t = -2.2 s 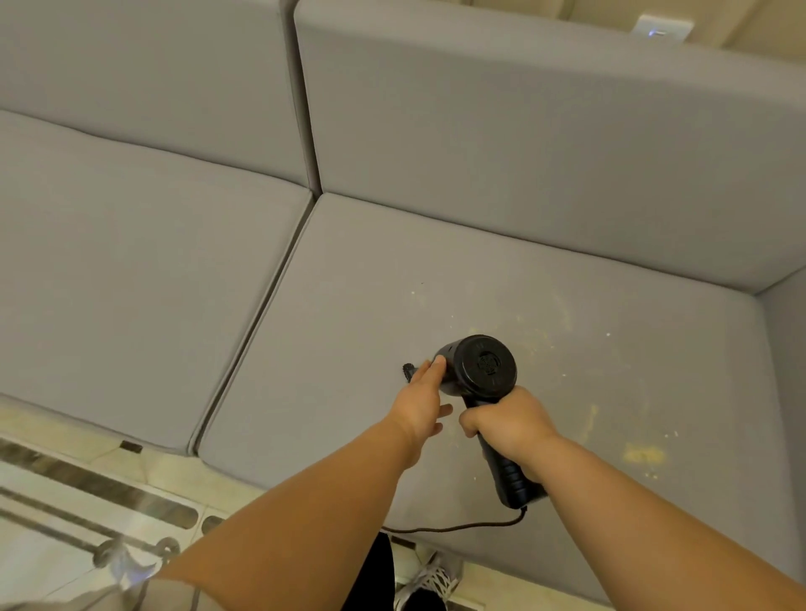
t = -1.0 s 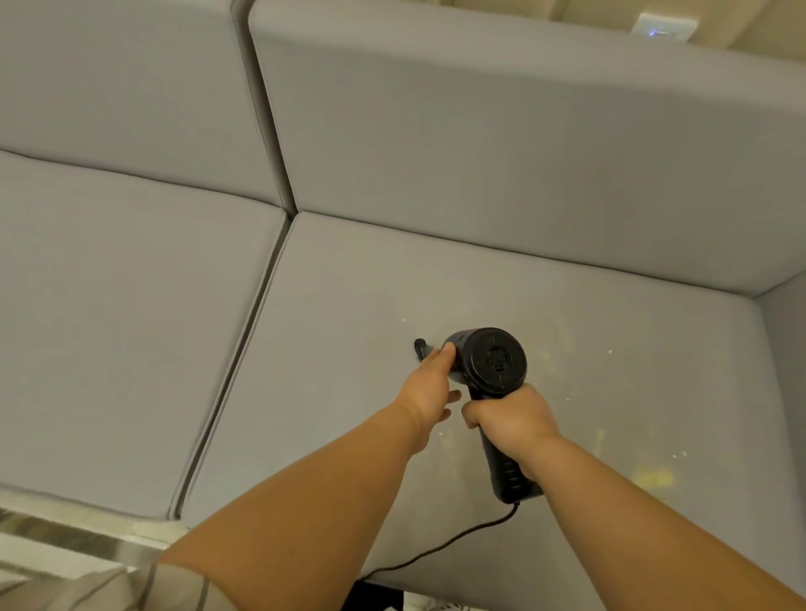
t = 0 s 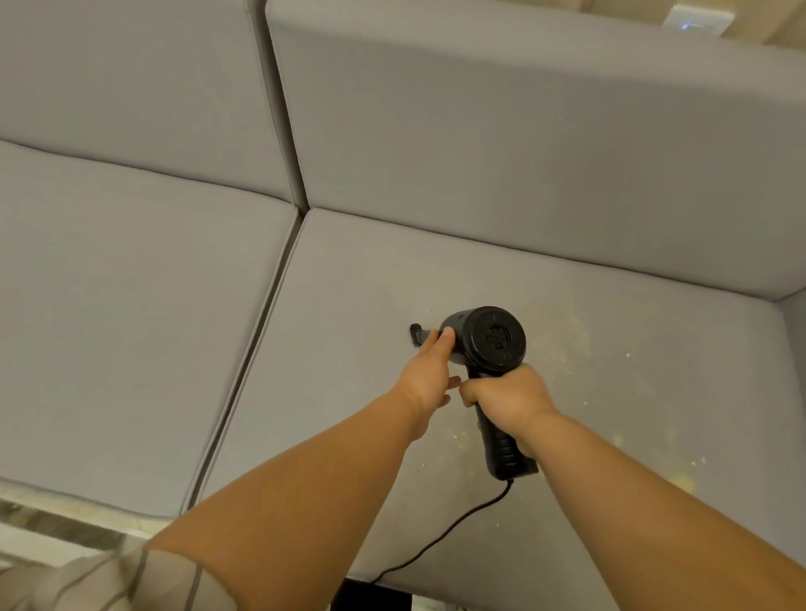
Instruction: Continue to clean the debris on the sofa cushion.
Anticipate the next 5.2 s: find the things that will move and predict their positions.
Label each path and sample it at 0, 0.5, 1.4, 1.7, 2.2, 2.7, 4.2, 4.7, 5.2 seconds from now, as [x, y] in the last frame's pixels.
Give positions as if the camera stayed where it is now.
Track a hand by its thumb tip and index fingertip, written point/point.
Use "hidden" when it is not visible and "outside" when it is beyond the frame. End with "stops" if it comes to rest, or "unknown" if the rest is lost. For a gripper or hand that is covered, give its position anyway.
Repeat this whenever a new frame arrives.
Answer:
black corded handheld vacuum cleaner: [485, 352] [512, 442] [493, 318] [518, 332] [562, 399] [593, 429] outside [591, 566] [577, 583]
left hand: [451, 328]/[446, 331] [475, 423]/[469, 413] [458, 296]/[449, 299] [483, 305]/[476, 309] [529, 377]/[512, 376] [553, 413]/[530, 402] outside/[569, 576] [552, 556]/[521, 516] [538, 570]/[519, 542]
right hand: [464, 399]/[469, 382] [494, 497]/[497, 478] [471, 359]/[478, 342] [495, 371]/[501, 356] [543, 451]/[547, 434] [579, 488]/[583, 470] outside outside/[579, 605] outside

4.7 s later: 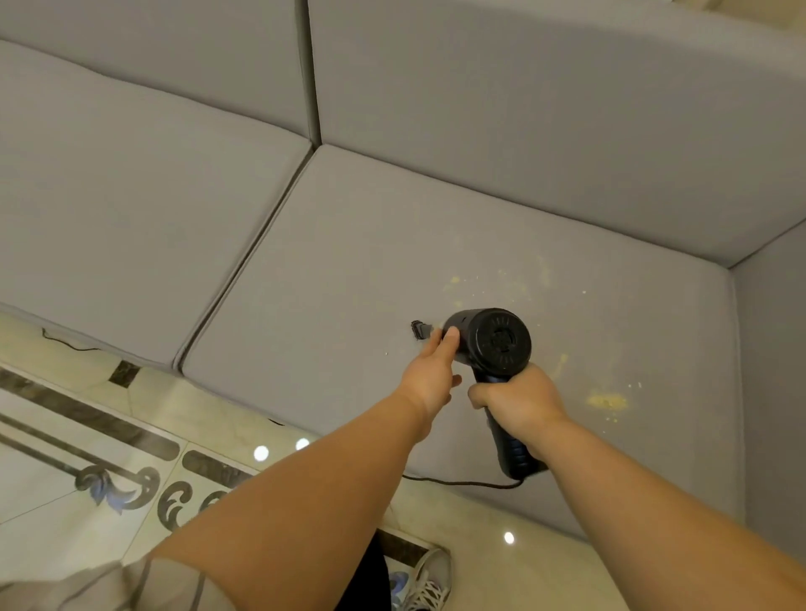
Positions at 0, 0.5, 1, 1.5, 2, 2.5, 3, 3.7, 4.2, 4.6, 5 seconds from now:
black corded handheld vacuum cleaner: [489, 353] [477, 369] [505, 430] [451, 379] [484, 432] [411, 362] [400, 335] [500, 410] [471, 380] [478, 388] [492, 426]
left hand: [455, 329]/[444, 328] [445, 344]/[441, 351] [469, 408]/[456, 402] [414, 352]/[410, 346] [450, 406]/[445, 397] [370, 340]/[369, 334] [362, 320]/[366, 320] [465, 399]/[454, 385] [439, 360]/[430, 354] [438, 371]/[431, 360] [457, 399]/[449, 394]
right hand: [470, 400]/[476, 385] [462, 417]/[468, 405] [487, 486]/[493, 467] [432, 424]/[438, 403] [469, 484]/[476, 466] [398, 412]/[405, 391] [393, 383]/[399, 365] [486, 469]/[490, 450] [453, 427]/[460, 407] [458, 446]/[463, 425] [475, 487]/[481, 468]

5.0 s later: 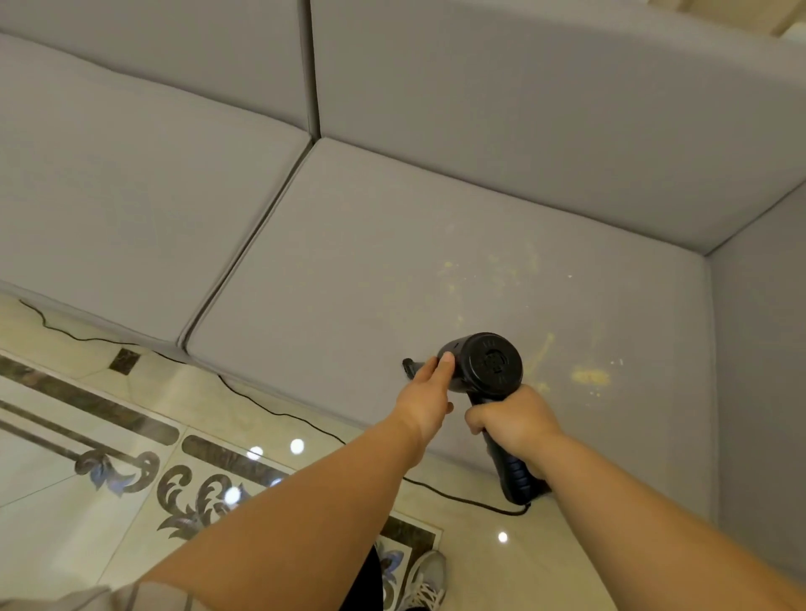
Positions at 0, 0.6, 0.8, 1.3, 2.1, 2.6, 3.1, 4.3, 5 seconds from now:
black corded handheld vacuum cleaner: [482, 377] [494, 368] [514, 364] [530, 405] [547, 373] [568, 381] [547, 331] [523, 278] [533, 279]
left hand: [451, 350]/[443, 352] [465, 346]/[454, 344] [483, 344]/[470, 338] [501, 384]/[485, 376] [521, 356]/[507, 342] [543, 359]/[526, 346] [523, 304]/[511, 303] [500, 249]/[492, 259] [506, 254]/[495, 257]
right hand: [467, 429]/[473, 416] [477, 417]/[481, 405] [496, 416]/[500, 403] [513, 460]/[515, 443] [525, 421]/[528, 403] [547, 431]/[550, 414] [525, 375]/[529, 368] [503, 311]/[509, 300] [510, 315]/[516, 303]

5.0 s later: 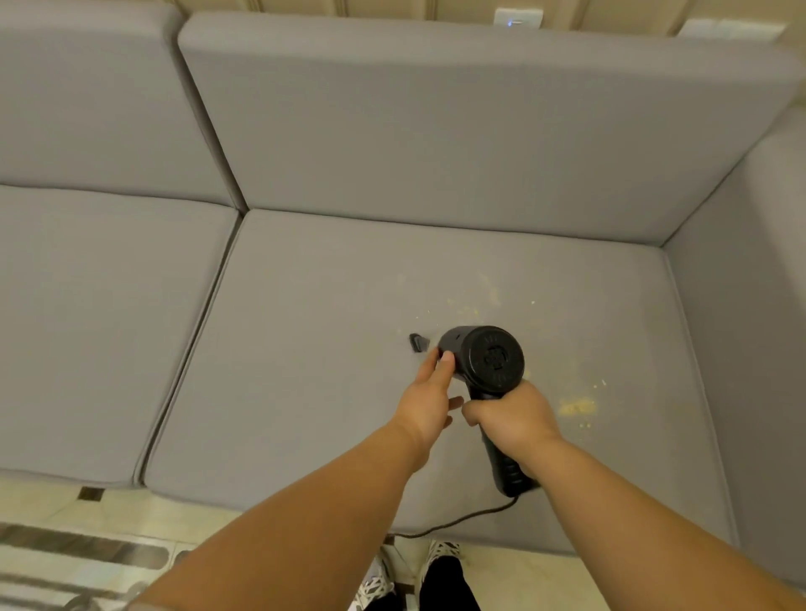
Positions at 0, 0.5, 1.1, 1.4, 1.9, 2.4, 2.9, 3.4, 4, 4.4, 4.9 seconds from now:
black corded handheld vacuum cleaner: [484, 369] [451, 321] [480, 417] [481, 421] [456, 289] [455, 262] [479, 320] [495, 381] [519, 407] [475, 398] [454, 330]
left hand: [448, 352]/[441, 344] [417, 303]/[417, 306] [447, 396]/[445, 385] [447, 402]/[443, 396] [422, 269]/[418, 272] [425, 246]/[422, 255] [446, 304]/[442, 309] [458, 363]/[450, 361] [480, 395]/[468, 390] [439, 387]/[433, 382] [419, 315]/[413, 316]
right hand: [467, 417]/[471, 401] [439, 359]/[442, 344] [467, 469]/[471, 456] [467, 480]/[471, 464] [444, 328]/[448, 315] [447, 296]/[449, 284] [469, 365]/[471, 352] [488, 431]/[489, 417] [517, 461]/[517, 445] [475, 448]/[474, 431] [449, 375]/[450, 362]

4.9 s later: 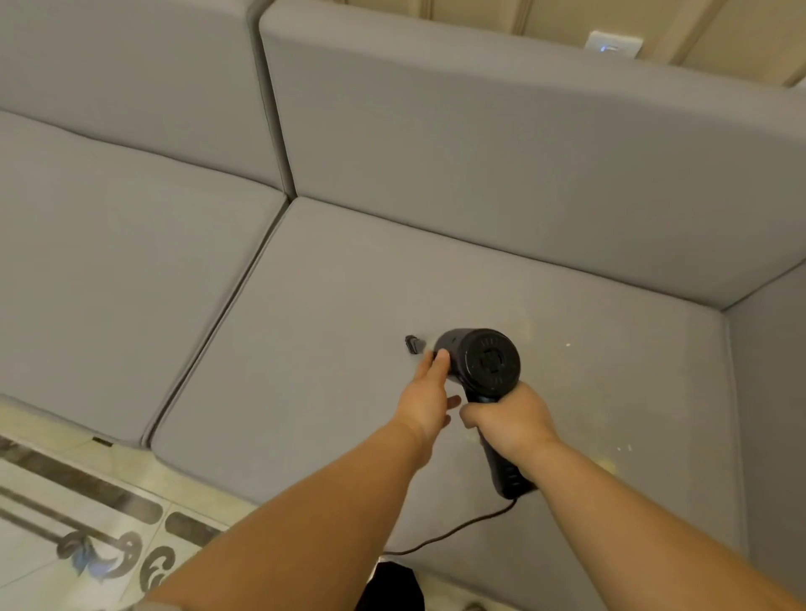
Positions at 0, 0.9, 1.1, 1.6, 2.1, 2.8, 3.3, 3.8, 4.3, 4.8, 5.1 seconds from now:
black corded handheld vacuum cleaner: [480, 372] [509, 292] [500, 282] [534, 298] [550, 374] [583, 444] [525, 372] [575, 454] [619, 546] [574, 530] [628, 530]
left hand: [446, 350]/[440, 346] [478, 273]/[471, 269] [474, 262]/[469, 263] [506, 290]/[493, 284] [524, 355]/[506, 351] [555, 426]/[527, 407] [493, 351]/[484, 352] [543, 432]/[524, 426] [585, 527]/[561, 508] [542, 514]/[523, 496] [598, 520]/[570, 490]
right hand: [466, 419]/[470, 405] [486, 330]/[493, 319] [479, 318]/[486, 305] [513, 345]/[516, 337] [534, 423]/[539, 410] [569, 498]/[573, 483] [511, 416]/[517, 403] [563, 512]/[564, 496] outside/[610, 591] [562, 589]/[561, 558] [613, 598]/[614, 573]

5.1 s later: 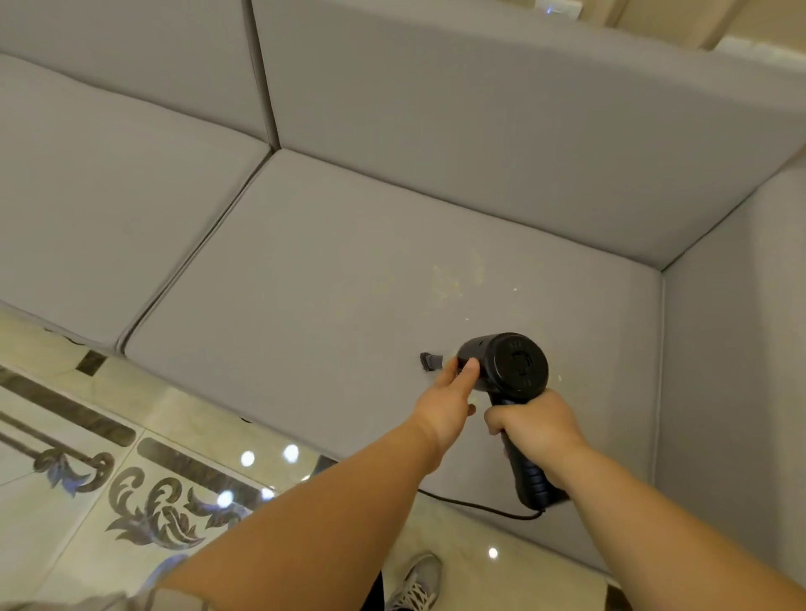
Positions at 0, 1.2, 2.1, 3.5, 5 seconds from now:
black corded handheld vacuum cleaner: [505, 375] [558, 447] [563, 393] [492, 265] [522, 231]
left hand: [475, 358]/[466, 352] [531, 414]/[514, 406] [536, 363]/[523, 362] [467, 238]/[465, 252] [495, 208]/[484, 219]
right hand: [487, 429]/[493, 414] [538, 498]/[543, 482] [542, 444]/[549, 431] [476, 302]/[481, 292] [506, 261]/[512, 254]

